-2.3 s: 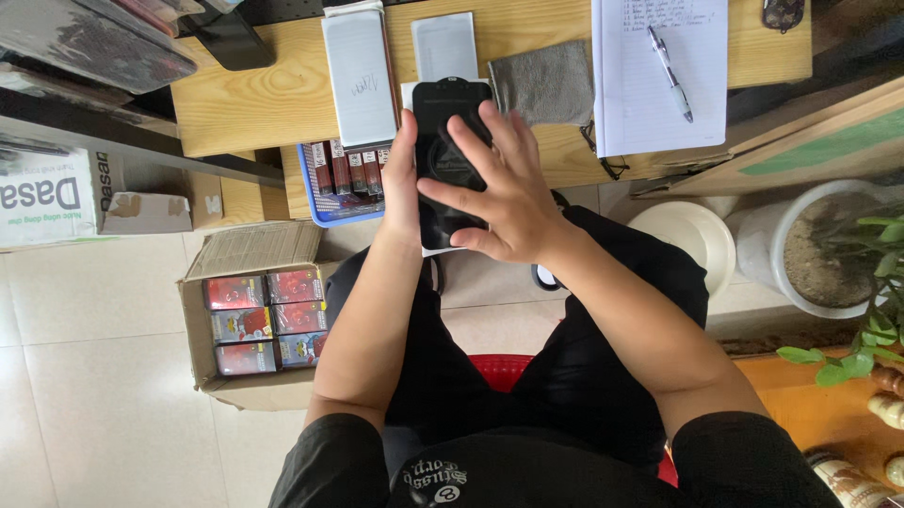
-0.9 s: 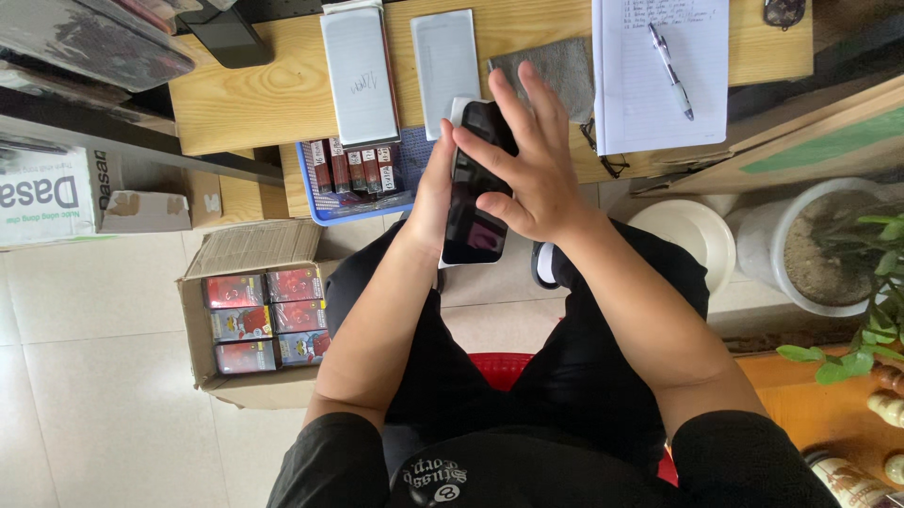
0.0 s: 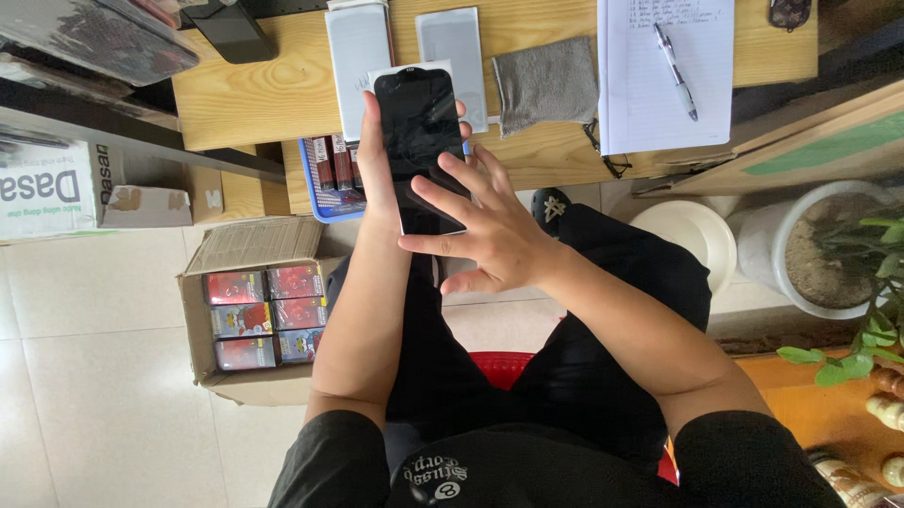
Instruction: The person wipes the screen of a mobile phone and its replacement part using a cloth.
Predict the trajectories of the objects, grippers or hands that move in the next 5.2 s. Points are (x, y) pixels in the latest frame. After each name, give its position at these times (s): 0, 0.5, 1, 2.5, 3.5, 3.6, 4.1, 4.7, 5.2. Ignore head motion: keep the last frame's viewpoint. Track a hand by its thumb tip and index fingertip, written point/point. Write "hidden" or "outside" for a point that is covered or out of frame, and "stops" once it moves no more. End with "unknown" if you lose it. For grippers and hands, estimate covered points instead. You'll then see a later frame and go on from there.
black glass screen protector: (424, 151) (467, 174) (479, 184) (416, 142) (478, 177) (469, 171) (427, 146) (484, 179) (484, 175)
white protective sleeve: (421, 151) (462, 173) (472, 180) (412, 145) (473, 175) (464, 169) (422, 148) (480, 176) (471, 170)
left hand: (366, 101)/(447, 108) (426, 117)/(500, 114) (450, 125)/(511, 142) (355, 94)/(433, 89) (437, 121)/(511, 131) (428, 114)/(505, 128) (371, 102)/(446, 99) (445, 124)/(521, 158) (446, 119)/(497, 118)
right hand: (448, 298)/(399, 250) (475, 236)/(433, 180) (524, 181)/(508, 99) (453, 282)/(407, 234) (528, 160)/(516, 85) (513, 175)/(508, 98) (443, 278)/(404, 228) (511, 181)/(484, 113) (533, 161)/(514, 82)

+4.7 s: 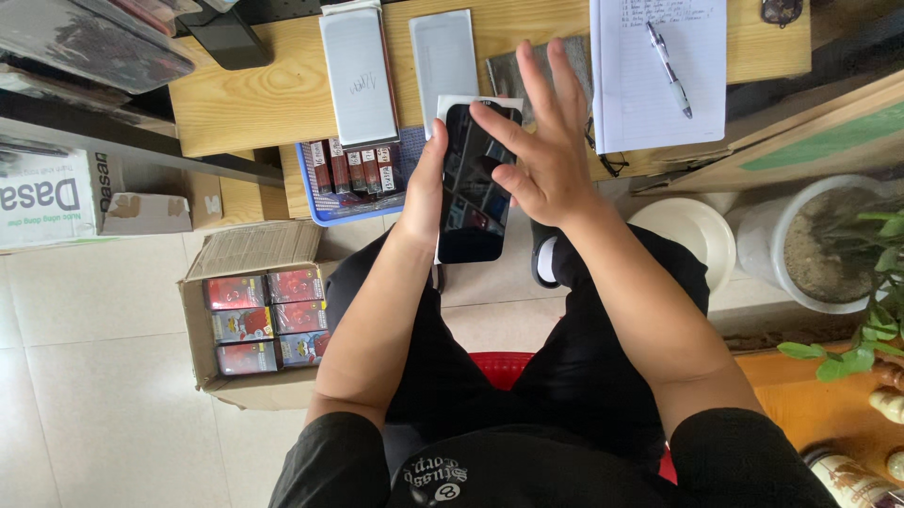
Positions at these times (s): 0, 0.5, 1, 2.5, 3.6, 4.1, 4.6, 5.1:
black glass screen protector: (477, 181) (477, 176) (471, 175) (469, 176) (389, 128) (404, 129) (388, 128) (404, 130)
white protective sleeve: (473, 178) (464, 172) (465, 170) (458, 169) (384, 136) (398, 143) (392, 147) (406, 148)
left hand: (437, 126)/(514, 159) (438, 122)/(489, 120) (437, 121)/(486, 132) (433, 118)/(476, 120) (327, 107)/(381, 57) (334, 107)/(360, 67) (309, 112)/(343, 70) (328, 113)/(356, 77)
right hand: (503, 182)/(475, 114) (525, 162)/(505, 83) (518, 209)/(488, 130) (523, 194)/(496, 111) (503, 249)/(445, 197) (465, 260)/(425, 205) (496, 222)/(463, 163) (481, 241)/(449, 182)

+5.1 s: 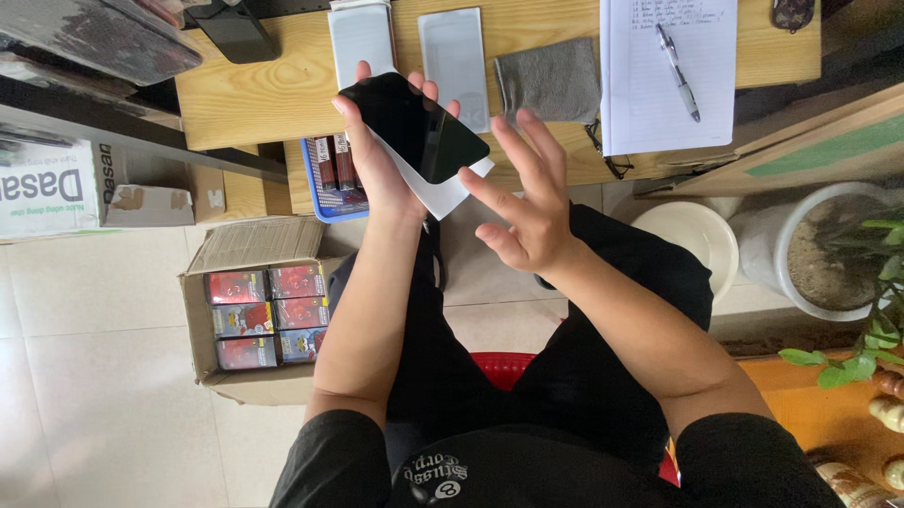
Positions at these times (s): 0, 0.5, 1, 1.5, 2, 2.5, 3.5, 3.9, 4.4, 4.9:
black glass screen protector: (414, 128) (419, 131) (398, 130) (435, 146) (495, 177) (507, 178) (562, 161) (555, 163) (546, 162) (547, 163)
white protective sleeve: (415, 147) (419, 148) (403, 146) (420, 164) (474, 184) (482, 178) (466, 155) (476, 159) stops
left hand: (338, 109)/(367, 74) (348, 105)/(373, 74) (322, 105)/(359, 70) (393, 95)/(411, 70) (498, 166)/(501, 101) (531, 189)/(510, 105) (487, 144)/(468, 82) (506, 150)/(484, 88) (506, 143)/(478, 91) (506, 142)/(478, 93)
right hand: (490, 242)/(459, 181) (486, 253)/(449, 194) (517, 193)/(487, 146) (476, 264)/(436, 221) (523, 195)/(481, 155) (543, 153)/(521, 97) (626, 105)/(549, 69) (617, 103)/(547, 80) (592, 119)/(540, 82) (602, 111)/(542, 80)

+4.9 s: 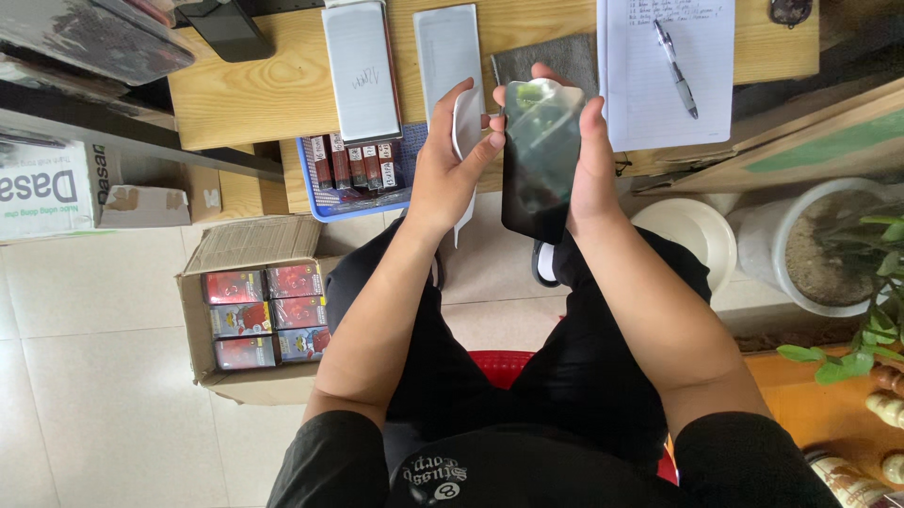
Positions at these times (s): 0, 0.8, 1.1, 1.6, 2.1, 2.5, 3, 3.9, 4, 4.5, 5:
black glass screen protector: (542, 161) (542, 160) (541, 158) (540, 160) (541, 154) (529, 133) (484, 133) stops
white protective sleeve: (466, 158) (466, 157) (466, 157) (464, 156) (462, 154) (503, 157) (479, 180) stops
left hand: (500, 140)/(472, 90) (500, 138)/(474, 90) (499, 137)/(473, 89) (500, 136)/(474, 90) (501, 136)/(471, 87) (536, 169)/(513, 104) (455, 134)/(506, 106) (448, 143)/(513, 127) (448, 143)/(506, 135) (442, 140)/(496, 126) (445, 143)/(499, 127)
right hand: (597, 108)/(536, 77) (602, 106)/(536, 80) (598, 113)/(532, 83) (590, 119)/(530, 87) (593, 98)/(532, 71) (552, 113)/(553, 60) (543, 115)/(515, 85) (531, 131)/(528, 97) stops

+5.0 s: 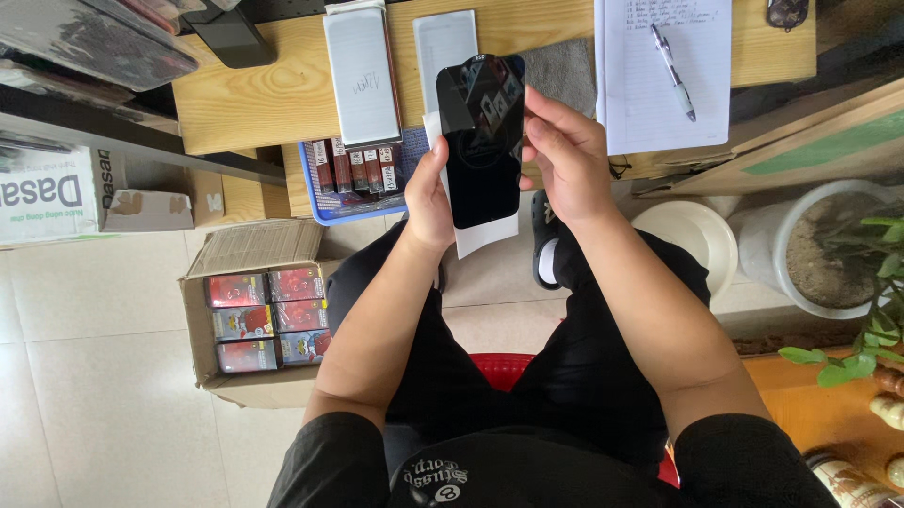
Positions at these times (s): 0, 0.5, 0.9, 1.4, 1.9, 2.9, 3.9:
black glass screen protector: (483, 140) (482, 139) (485, 135) (524, 135) (627, 89) (583, 99) (489, 118)
white protective sleeve: (473, 181) (473, 181) (478, 181) (506, 145) (491, 142) (502, 145) (487, 187)
left hand: (445, 146)/(498, 130) (443, 143)/(499, 131) (451, 130)/(512, 122) (508, 161)/(527, 116) (473, 155)/(501, 124) (477, 173)/(508, 131) (497, 144)/(504, 148)
right hand: (531, 133)/(527, 100) (531, 133)/(527, 99) (527, 122)/(520, 89) (531, 129)/(545, 67) (720, 62)/(679, 17) (620, 96)/(665, 26) (511, 145)/(502, 111)

